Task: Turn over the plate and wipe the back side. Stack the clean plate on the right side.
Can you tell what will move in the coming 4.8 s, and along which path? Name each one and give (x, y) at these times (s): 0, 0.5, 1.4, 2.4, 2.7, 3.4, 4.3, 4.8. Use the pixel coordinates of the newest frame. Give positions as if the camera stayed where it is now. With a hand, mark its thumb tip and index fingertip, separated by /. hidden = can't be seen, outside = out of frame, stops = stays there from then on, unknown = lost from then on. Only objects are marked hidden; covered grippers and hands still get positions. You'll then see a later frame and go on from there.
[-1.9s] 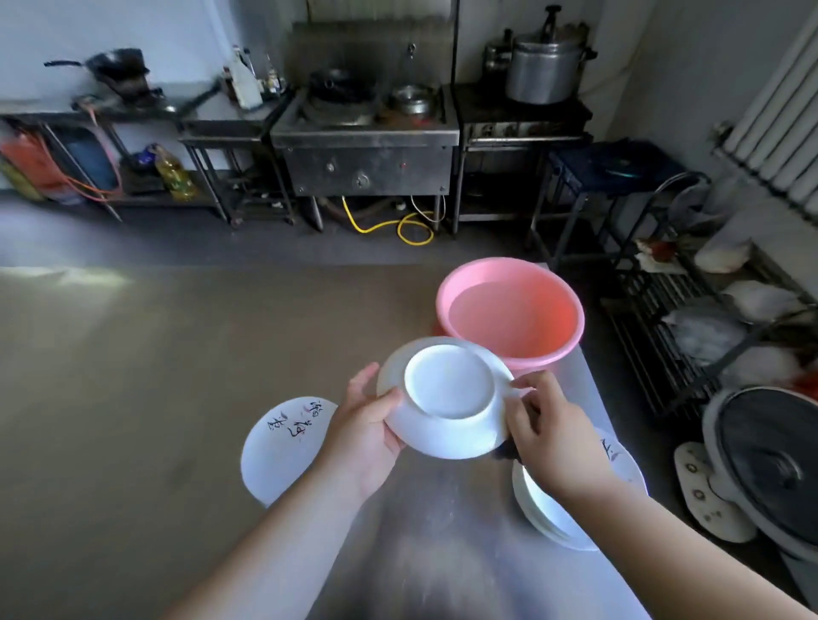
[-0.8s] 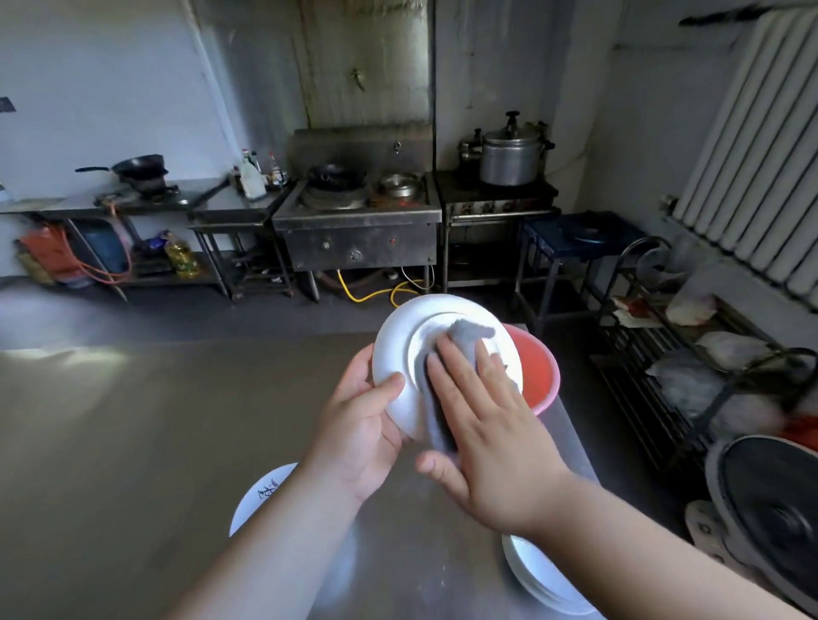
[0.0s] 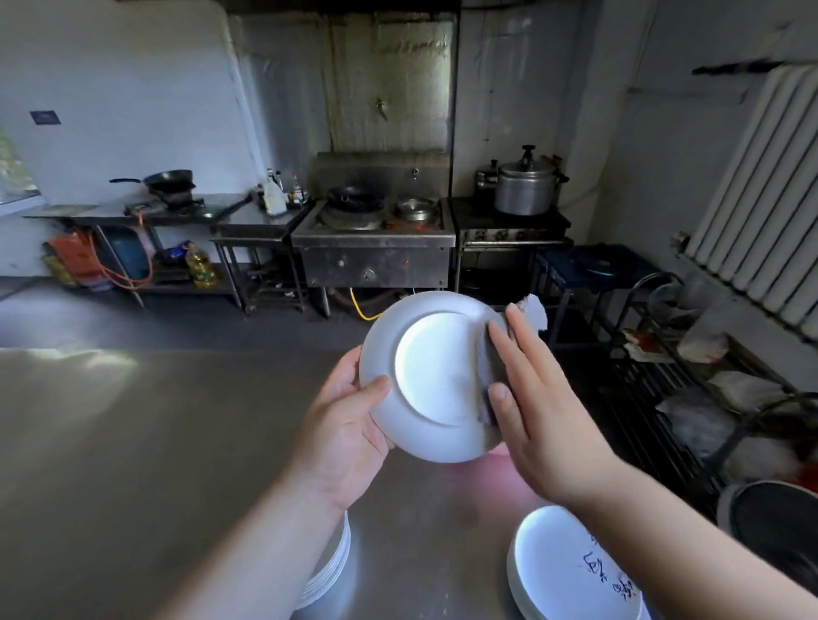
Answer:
white plate with black calligraphy: (437, 377) (451, 365) (460, 375) (469, 362) (461, 376) (499, 385) (594, 537) (577, 574)
gray wiping cloth: (506, 345) (524, 371) (528, 377) (542, 367) (532, 332) (589, 373) (688, 592) (652, 579)
left hand: (392, 381)/(397, 342) (413, 389)/(404, 340) (424, 396)/(420, 352) (428, 386)/(428, 347) (422, 380)/(431, 345) (480, 407)/(477, 367) (551, 484)/(558, 503) (541, 560)/(532, 530)
right hand: (493, 382)/(498, 325) (492, 401)/(516, 343) (501, 401)/(527, 349) (498, 403)/(529, 348) (520, 364)/(523, 316) (561, 386)/(559, 352) (670, 530)/(669, 554) (643, 574)/(639, 556)

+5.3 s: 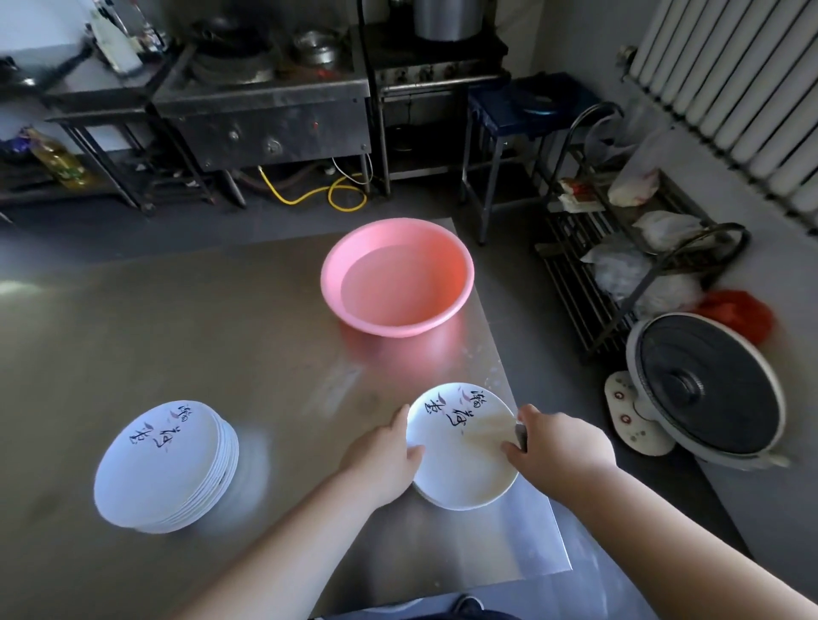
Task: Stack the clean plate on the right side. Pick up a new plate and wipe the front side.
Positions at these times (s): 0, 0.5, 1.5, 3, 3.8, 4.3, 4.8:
white plate with black calligraphy: (157, 463) (157, 463) (166, 455) (305, 498) stops
gray wiping cloth: (521, 436) (338, 420) (229, 446) (304, 487) (325, 515) (332, 499) (317, 459)
left hand: (418, 443)/(404, 406) (237, 442)/(238, 419) (111, 476)/(112, 461) (272, 537)/(258, 487) (275, 539)/(259, 488) (276, 538)/(264, 490) (275, 540)/(269, 492)
right hand: (508, 437)/(527, 434) (313, 426)/(346, 422) (227, 451)/(222, 426) (278, 531)/(298, 467) (289, 612)/(310, 536) (302, 571)/(330, 509) (296, 517)/(308, 455)

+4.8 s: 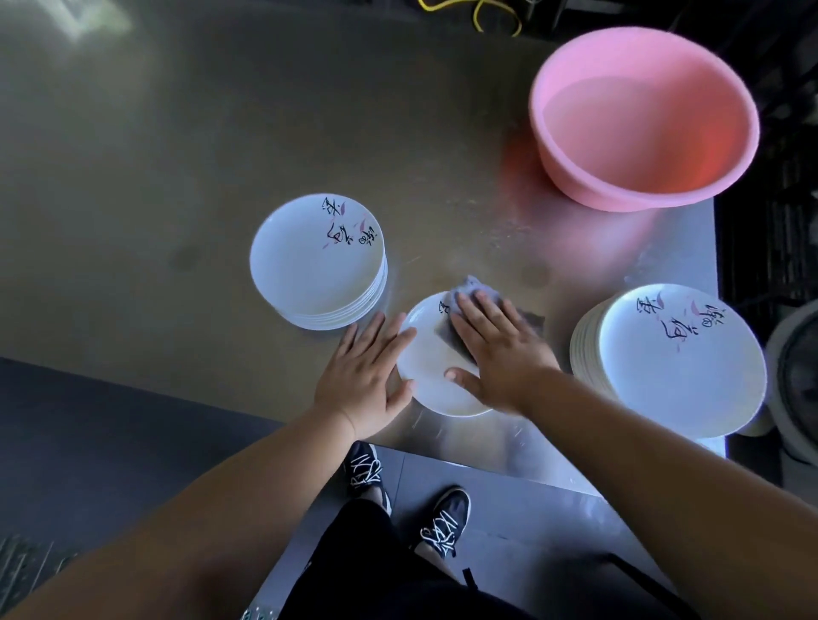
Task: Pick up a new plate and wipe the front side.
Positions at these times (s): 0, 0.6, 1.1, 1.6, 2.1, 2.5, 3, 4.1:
white plate with black calligraphy: (456, 354) (456, 354) (457, 348) (447, 369) (442, 351) (450, 351) (448, 339) (459, 335)
gray wiping cloth: (476, 316) (493, 318) (504, 370) (503, 385) (498, 350) (508, 353) (510, 331) hidden
left hand: (407, 377)/(407, 329) (410, 378)/(406, 327) (412, 378)/(404, 328) (411, 407)/(398, 371) (410, 394)/(404, 378) (418, 399)/(425, 358) (413, 382)/(422, 363) (432, 394)/(431, 368)
right hand: (445, 366)/(458, 307) (461, 357)/(483, 307) (454, 403)/(492, 361) (459, 425)/(480, 375) (455, 379)/(484, 340) (475, 398)/(487, 349) (474, 368)/(495, 330) (469, 390)/(475, 400)

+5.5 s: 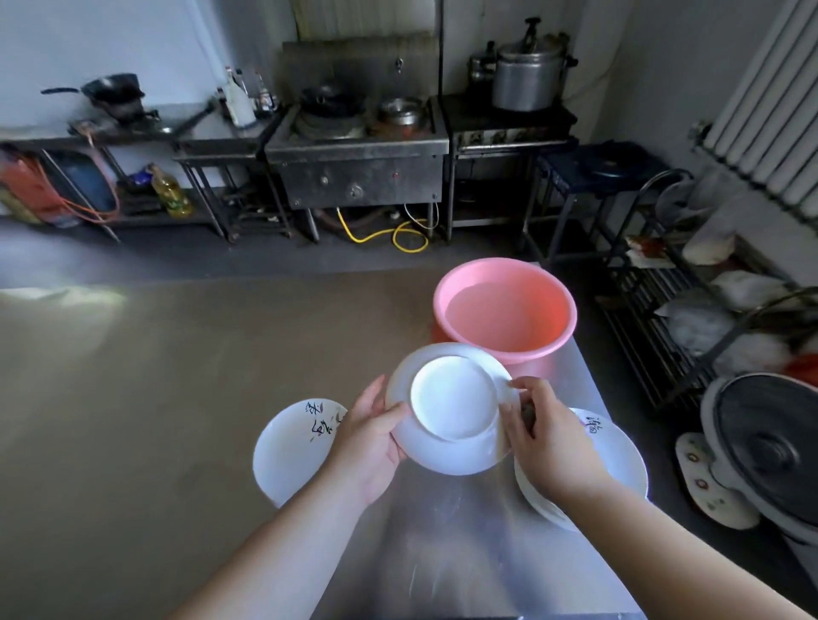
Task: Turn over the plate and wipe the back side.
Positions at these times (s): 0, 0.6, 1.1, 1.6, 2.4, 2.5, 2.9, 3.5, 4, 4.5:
white plate with black calligraphy: (452, 409) (550, 447) (595, 445) (619, 470) (610, 431) (610, 423) (618, 443) (601, 409) (537, 438) (478, 370)
gray wiping cloth: (527, 412) (579, 387) (624, 466) (671, 409) (629, 347) (624, 340) (648, 364) (620, 402) (576, 376) (543, 366)
left hand: (407, 413)/(405, 378) (487, 434)/(479, 385) (514, 433)/(496, 385) (531, 455)/(502, 390) (512, 430)/(488, 362) (516, 425)/(491, 356) (502, 401)/(507, 357) (513, 408)/(494, 344) (447, 415)/(446, 361) (439, 387)/(424, 323)
right hand: (506, 403)/(509, 396) (514, 416)/(498, 354) (528, 569)/(524, 444) (562, 459)/(568, 369) (617, 407)/(614, 341) (618, 352)/(615, 298) (633, 360)/(596, 312) (589, 442)/(611, 355) (561, 445)/(557, 369) (541, 380)/(547, 320)

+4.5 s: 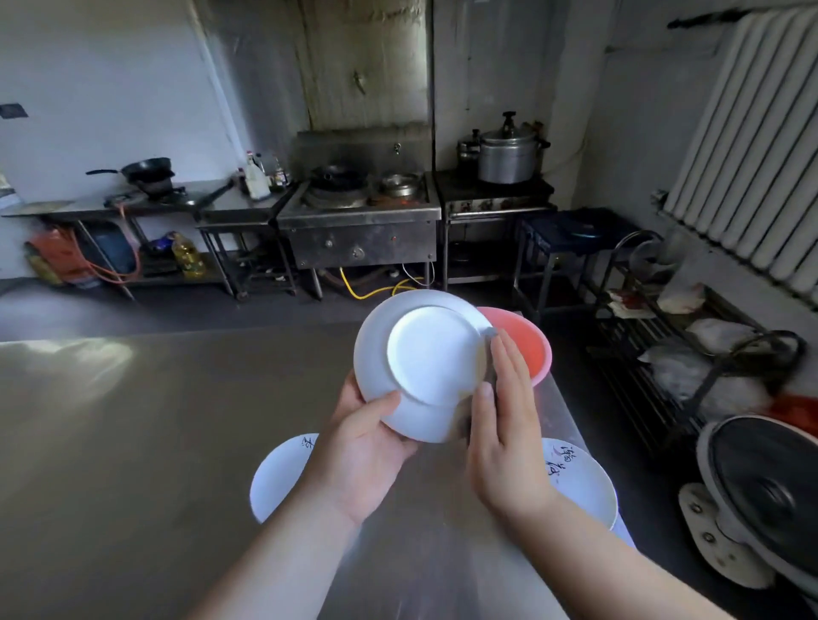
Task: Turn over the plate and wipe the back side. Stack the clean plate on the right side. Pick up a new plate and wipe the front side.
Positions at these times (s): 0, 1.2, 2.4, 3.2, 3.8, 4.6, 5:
white plate with black calligraphy: (427, 366) (464, 407) (565, 487) stops
white plate with black calligraphy: (293, 481) (293, 481) (293, 481) (293, 481) (293, 481) (308, 468) (393, 531)
gray wiping cloth: (489, 375) (533, 403) hidden hidden hidden (369, 473) (459, 538)
left hand: (406, 389)/(397, 343) (430, 410)/(434, 377) (526, 479)/(521, 462) (508, 472)/(490, 449) (266, 478)/(259, 474) (263, 482)/(266, 471) (353, 558)/(352, 528)
right hand: (486, 384)/(493, 340) (510, 391)/(520, 381) (612, 473)/(610, 464) (565, 454)/(581, 449) (365, 467)/(375, 453) (364, 479)/(366, 451) (450, 549)/(450, 518)

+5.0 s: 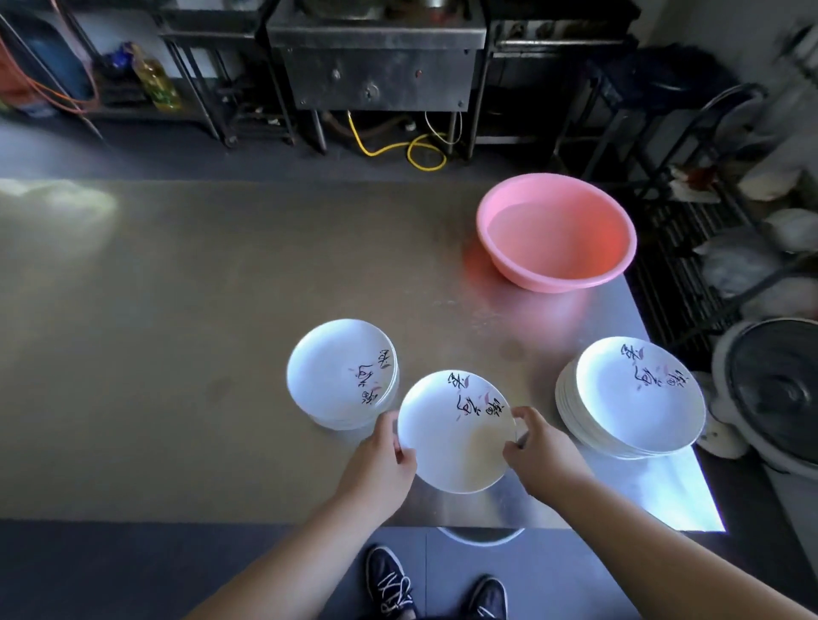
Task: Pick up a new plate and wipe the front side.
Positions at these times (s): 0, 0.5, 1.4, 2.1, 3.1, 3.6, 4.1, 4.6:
white plate with black calligraphy: (456, 431) (484, 439) (481, 424) (481, 424) (481, 424) (481, 424) (475, 421) (470, 414)
gray wiping cloth: (520, 436) (538, 442) (488, 448) (503, 426) (493, 413) (491, 395) (498, 393) (495, 386)
left hand: (407, 449)/(405, 421) (434, 454)/(427, 425) (446, 466)/(425, 414) (442, 464)/(421, 412) (434, 461)/(417, 412) (434, 461)/(416, 411) (444, 464)/(426, 454) (454, 462)/(430, 457)
right hand: (511, 446)/(508, 415) (539, 447)/(536, 424) (469, 517)/(450, 464) (469, 493)/(468, 430) (487, 465)/(487, 412) (477, 438)/(479, 389) (483, 427)/(484, 382) (474, 418)/(479, 376)

